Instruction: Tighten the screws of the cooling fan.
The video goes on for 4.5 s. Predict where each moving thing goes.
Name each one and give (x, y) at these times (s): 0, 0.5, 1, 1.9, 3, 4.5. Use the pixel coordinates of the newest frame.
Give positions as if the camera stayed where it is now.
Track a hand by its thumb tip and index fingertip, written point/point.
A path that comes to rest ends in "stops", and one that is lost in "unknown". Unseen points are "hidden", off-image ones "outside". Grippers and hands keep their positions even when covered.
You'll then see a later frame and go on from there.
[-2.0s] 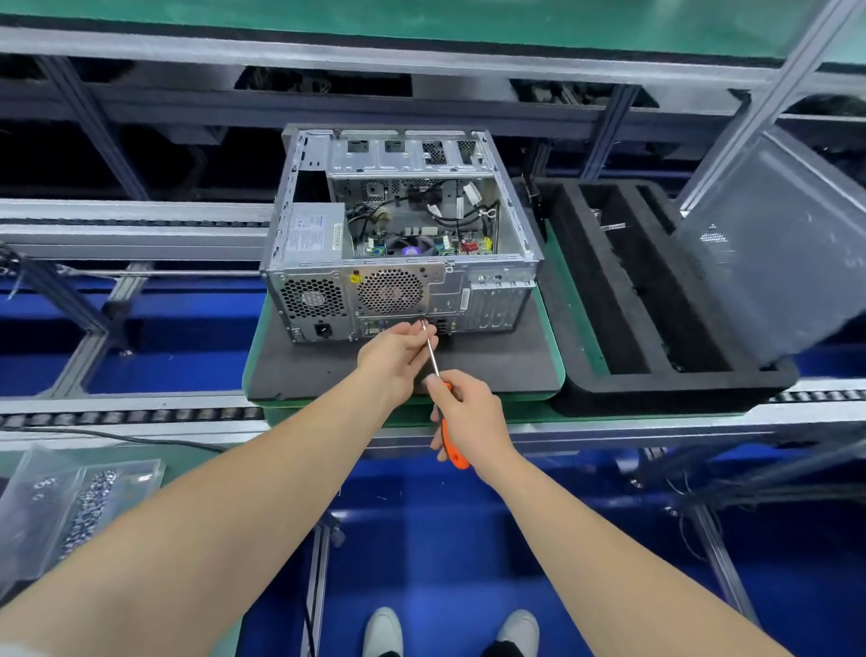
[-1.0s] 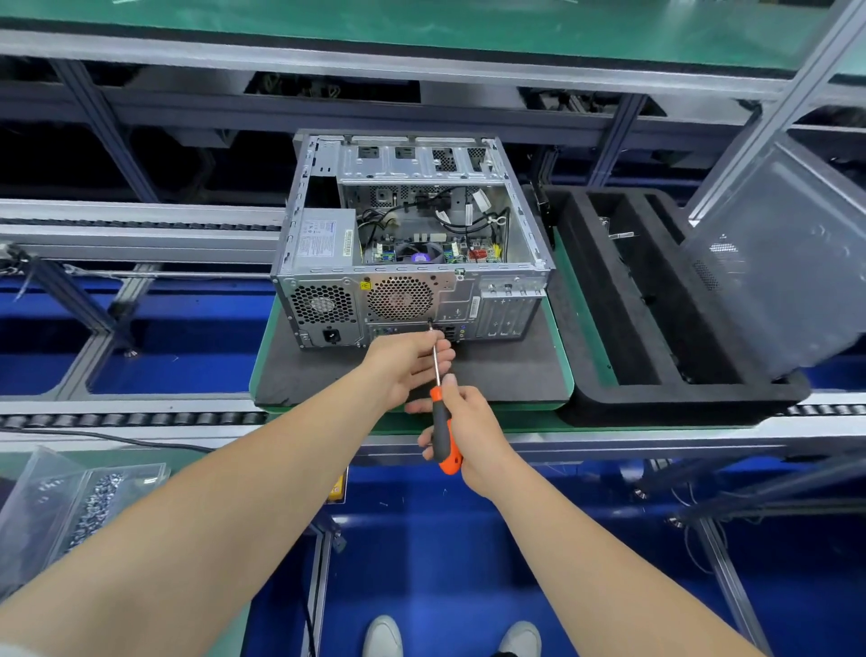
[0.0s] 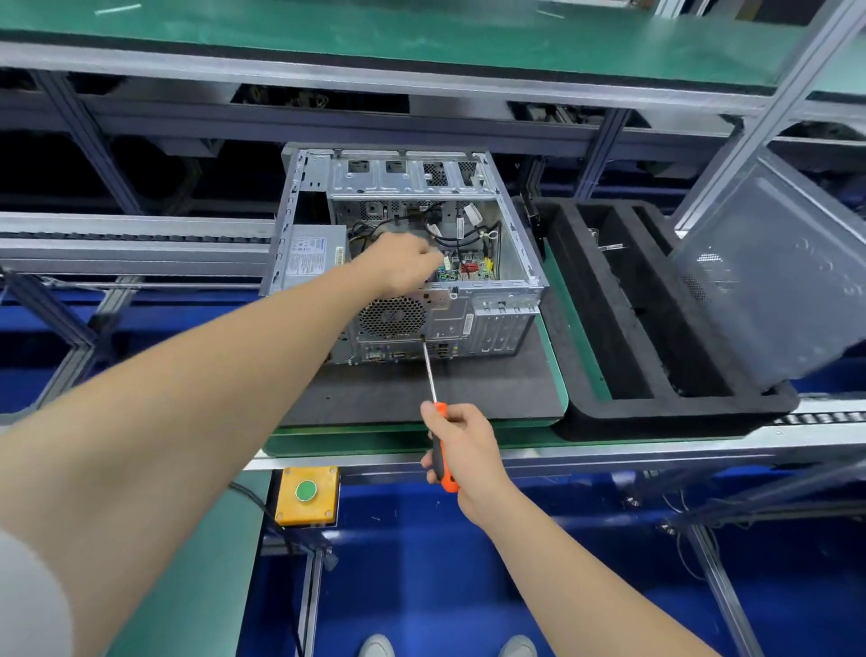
left hand: (436, 256)/(420, 277) (436, 274)/(422, 289) (409, 276)/(428, 275) (412, 277)/(431, 276) (427, 278)/(435, 277) (438, 277)/(436, 276)
right hand: (425, 404)/(432, 415) (420, 412)/(437, 418) (428, 402)/(427, 433) (444, 398)/(423, 431) (424, 398)/(425, 429) (436, 389)/(434, 427)

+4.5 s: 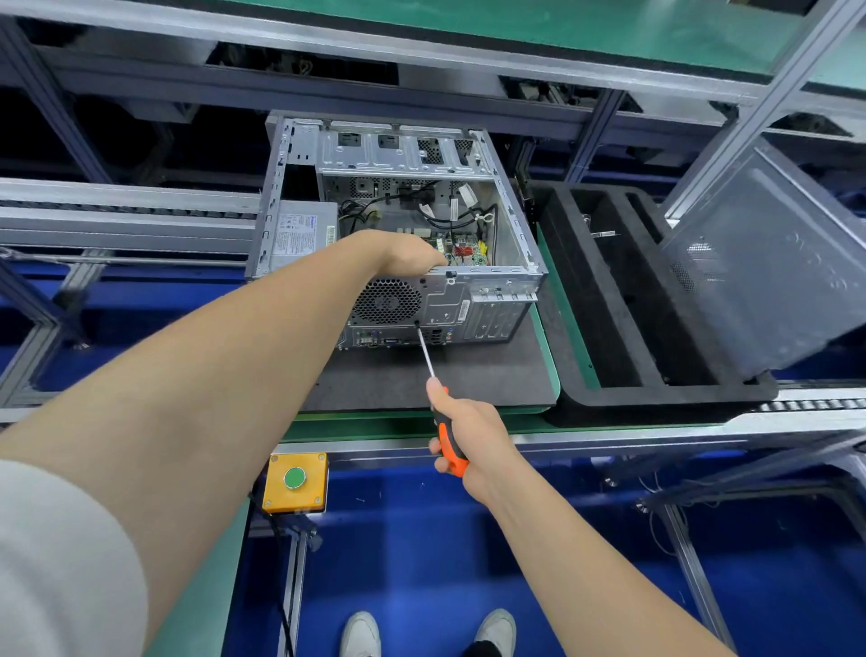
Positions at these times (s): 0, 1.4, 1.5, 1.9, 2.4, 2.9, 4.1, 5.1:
orange and black screwdriver: (440, 404) (433, 404) (436, 404) (433, 403) (431, 404) (433, 401) (515, 394) (631, 322)
left hand: (434, 260)/(431, 260) (417, 256)/(436, 257) (414, 257)/(436, 258) (410, 261)/(436, 258) (405, 260)/(427, 257) (402, 261)/(431, 255) (521, 237)/(518, 243) (568, 339)/(570, 345)
right hand: (431, 376)/(428, 415) (427, 378)/(413, 414) (441, 374)/(410, 410) (435, 374)/(403, 408) (415, 375)/(416, 409) (425, 370)/(406, 399) (515, 377)/(496, 383) (627, 322)/(623, 315)

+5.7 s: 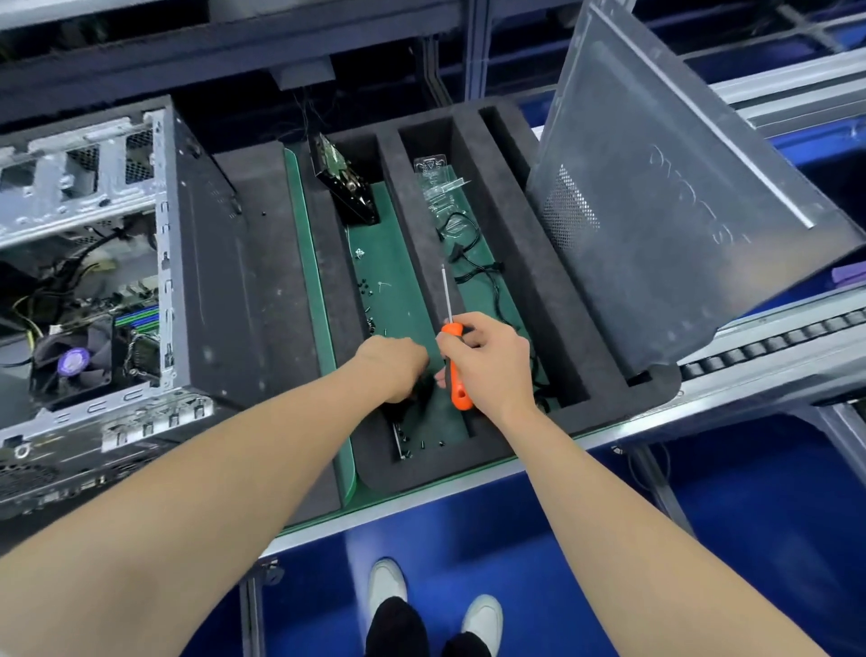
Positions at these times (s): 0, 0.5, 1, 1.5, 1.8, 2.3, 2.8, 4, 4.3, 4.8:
orange and black screwdriver: (452, 335) (455, 332) (457, 329) (457, 332) (458, 331) (384, 296) (148, 390) outside outside outside
left hand: (400, 381)/(404, 380) (406, 352)/(417, 341) (357, 295)/(386, 280) (379, 355)/(392, 355) (410, 318)/(408, 316) (280, 199)/(284, 195) outside outside outside outside
right hand: (449, 338)/(444, 333) (452, 337)/(444, 331) (451, 334)/(443, 323) (453, 335)/(446, 322) (457, 335)/(448, 323) (377, 305)/(350, 269) (142, 410)/(73, 368) outside outside outside

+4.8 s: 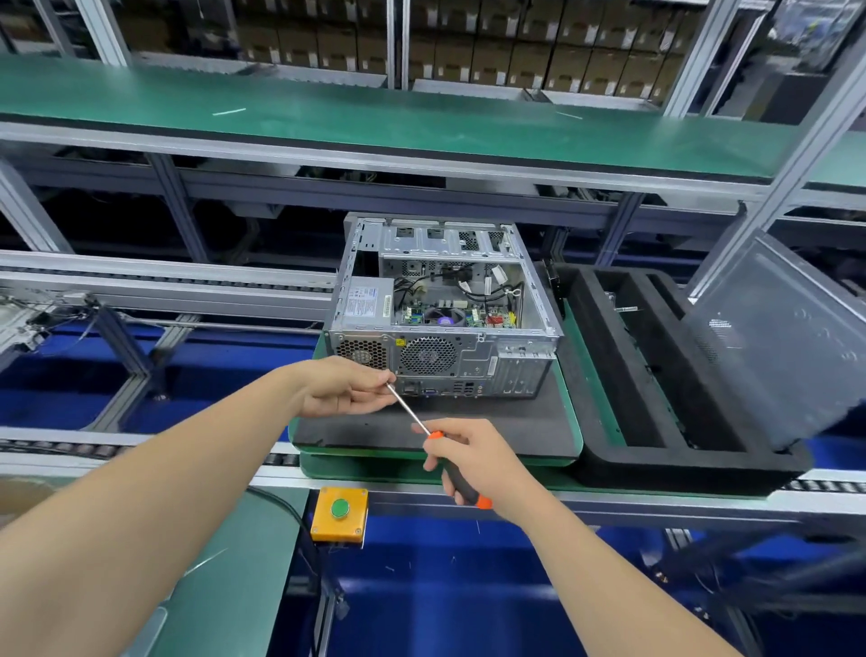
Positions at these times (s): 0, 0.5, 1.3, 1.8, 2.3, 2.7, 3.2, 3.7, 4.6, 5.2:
orange and black screwdriver: (438, 440) (426, 456) (419, 449) (416, 444) (409, 444) (411, 443) (403, 446) (410, 444) (408, 445) (413, 439)
left hand: (388, 381)/(395, 386) (395, 386)/(408, 388) (404, 389)/(416, 387) (405, 387)/(415, 383) (403, 385)/(415, 387) (412, 381)/(413, 389) (409, 391)/(409, 392) (417, 387)/(406, 389) (408, 371)/(398, 392) (459, 315)/(433, 320)
right hand: (428, 442)/(413, 427) (418, 445)/(406, 438) (408, 441)/(410, 441) (406, 436)/(408, 436) (400, 435)/(397, 434) (397, 433)/(391, 450) (406, 432)/(381, 454) (418, 424)/(393, 454) (413, 429)/(386, 452) (404, 432)/(408, 455)

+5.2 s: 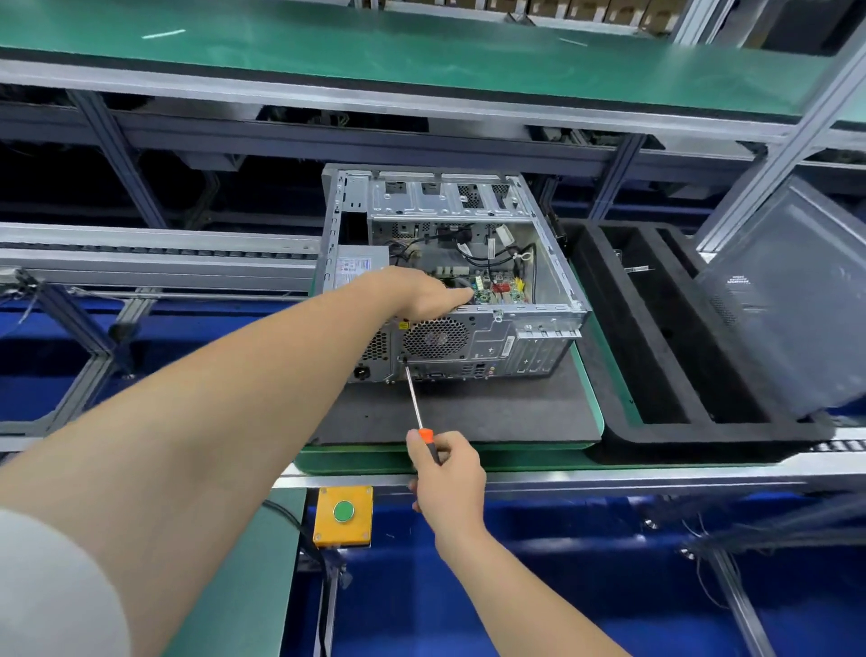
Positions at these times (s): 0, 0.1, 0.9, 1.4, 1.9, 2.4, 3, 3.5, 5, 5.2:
orange and black screwdriver: (426, 438) (427, 440) (421, 444) (419, 442) (420, 441) (416, 442) (422, 440) (418, 441) (432, 455) (436, 455)
left hand: (472, 290)/(437, 295) (473, 291)/(437, 293) (467, 290)/(441, 292) (468, 289)/(441, 292) (469, 292)/(440, 295) (468, 293)/(444, 299) (467, 291)/(438, 306) (467, 292)/(440, 299) (403, 258)/(408, 262) (357, 338)/(352, 330)
right hand: (415, 431)/(421, 456) (426, 430)/(412, 455) (428, 420)/(396, 453) (424, 417)/(394, 446) (424, 417)/(400, 445) (420, 416)/(392, 458) (410, 418)/(407, 453) (408, 416)/(399, 448) (427, 434)/(406, 460) (429, 432)/(411, 458)

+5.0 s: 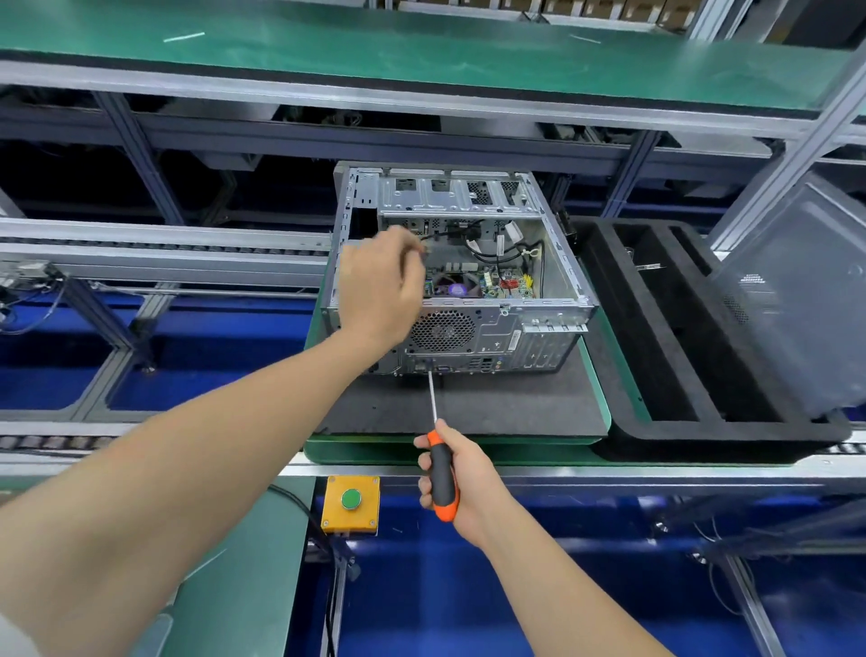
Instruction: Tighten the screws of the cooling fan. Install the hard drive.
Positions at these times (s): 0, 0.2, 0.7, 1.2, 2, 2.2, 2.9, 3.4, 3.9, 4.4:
orange and black screwdriver: (437, 444) (441, 443) (447, 449) (495, 439) (652, 329) (625, 344) (600, 355) (596, 362) stops
left hand: (410, 251)/(415, 255) (365, 329)/(360, 321) (422, 367)/(440, 361) (484, 357)/(486, 355) (629, 327)/(653, 304) (611, 349)/(627, 332) (621, 327)/(612, 350) (619, 248)/(629, 254) (431, 230)/(446, 232) (440, 301)/(434, 295)
right hand: (432, 425)/(412, 450) (434, 422)/(416, 448) (440, 430)/(423, 454) (486, 421)/(474, 440) (650, 329)/(637, 337) (623, 338)/(617, 345) (599, 352)/(602, 348) (631, 273)/(626, 265) (503, 231)/(488, 234) (511, 309)/(497, 301)

